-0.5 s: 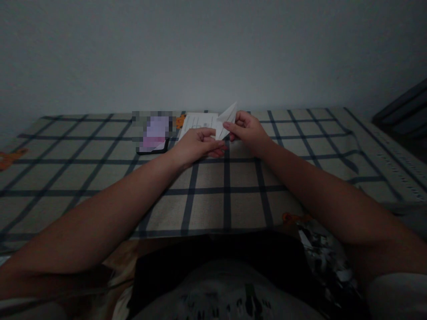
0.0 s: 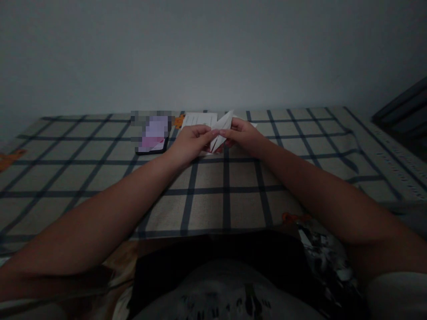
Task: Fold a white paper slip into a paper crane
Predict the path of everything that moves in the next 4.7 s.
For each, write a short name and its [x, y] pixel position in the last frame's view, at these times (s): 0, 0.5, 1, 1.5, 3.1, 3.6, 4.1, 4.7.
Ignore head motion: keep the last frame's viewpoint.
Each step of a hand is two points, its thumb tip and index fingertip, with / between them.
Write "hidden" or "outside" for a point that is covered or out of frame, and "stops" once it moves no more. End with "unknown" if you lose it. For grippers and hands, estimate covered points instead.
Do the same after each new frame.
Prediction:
folded white origami paper: [222, 130] [217, 136] [219, 135] [211, 130] [221, 126] [220, 130] [221, 130] [223, 129]
left hand: [221, 131]/[217, 140] [217, 131]/[217, 139] [222, 134]/[219, 137] [215, 130]/[218, 124] [220, 132]/[221, 117] [221, 134]/[223, 119] [224, 136]/[224, 118] [225, 135]/[226, 117]
right hand: [216, 133]/[217, 130] [218, 130]/[220, 131] [219, 121]/[226, 132] [216, 136]/[212, 126] [225, 136]/[221, 130] [225, 135]/[223, 135] [224, 131]/[224, 132] [222, 129]/[228, 125]

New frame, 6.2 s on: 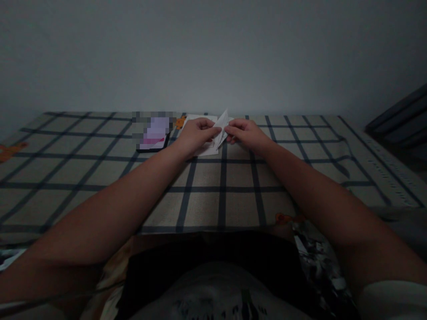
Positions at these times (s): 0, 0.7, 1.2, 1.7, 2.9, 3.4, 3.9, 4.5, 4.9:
folded white origami paper: [222, 128] [222, 130] [222, 130] [223, 130] [218, 124] [215, 120] [214, 119] stops
left hand: [222, 130]/[215, 132] [222, 134]/[217, 134] [221, 133]/[217, 132] [225, 136]/[219, 137] [221, 129]/[215, 132] [219, 124]/[215, 129] [217, 121]/[213, 129] stops

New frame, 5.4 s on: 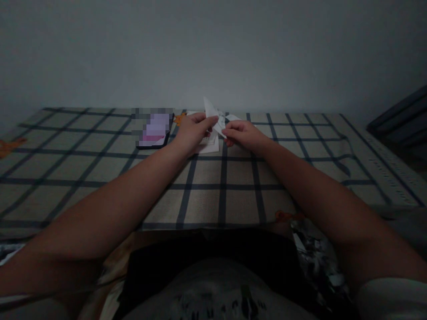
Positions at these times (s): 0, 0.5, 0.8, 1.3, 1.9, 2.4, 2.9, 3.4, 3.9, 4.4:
folded white origami paper: [216, 119] [217, 121] [218, 123] [218, 128] [216, 129] [217, 125] [216, 123] [217, 121] stops
left hand: [218, 119]/[213, 126] [220, 121]/[216, 125] [223, 124]/[219, 126] [225, 125]/[221, 126] [219, 119]/[214, 126] [225, 120]/[218, 125] [222, 117]/[217, 123] [224, 123]/[220, 122] stops

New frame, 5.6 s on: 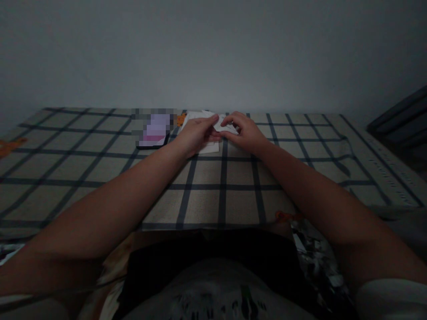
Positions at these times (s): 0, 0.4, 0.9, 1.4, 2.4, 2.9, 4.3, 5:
left hand: [220, 115]/[216, 127] [221, 123]/[215, 128] [222, 125]/[213, 129] [220, 123]/[216, 128] [225, 125]/[220, 129] [223, 125]/[219, 129] [228, 129]/[223, 131] [227, 124]/[223, 125]
right hand: [220, 134]/[221, 128] [221, 131]/[221, 131] [218, 135]/[221, 126] [220, 131]/[220, 124] [225, 124]/[225, 126] [225, 119]/[228, 121] [224, 128]/[228, 128] [221, 127]/[227, 126]

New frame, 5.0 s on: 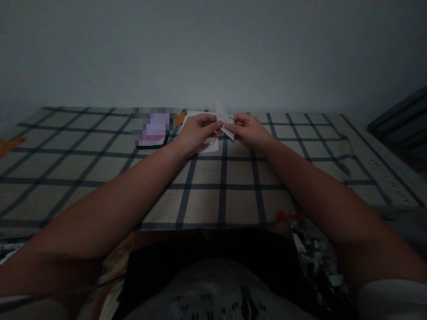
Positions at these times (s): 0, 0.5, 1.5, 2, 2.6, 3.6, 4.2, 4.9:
left hand: [227, 123]/[223, 124] [223, 122]/[221, 124] [227, 126]/[221, 128] [226, 126]/[218, 128] stops

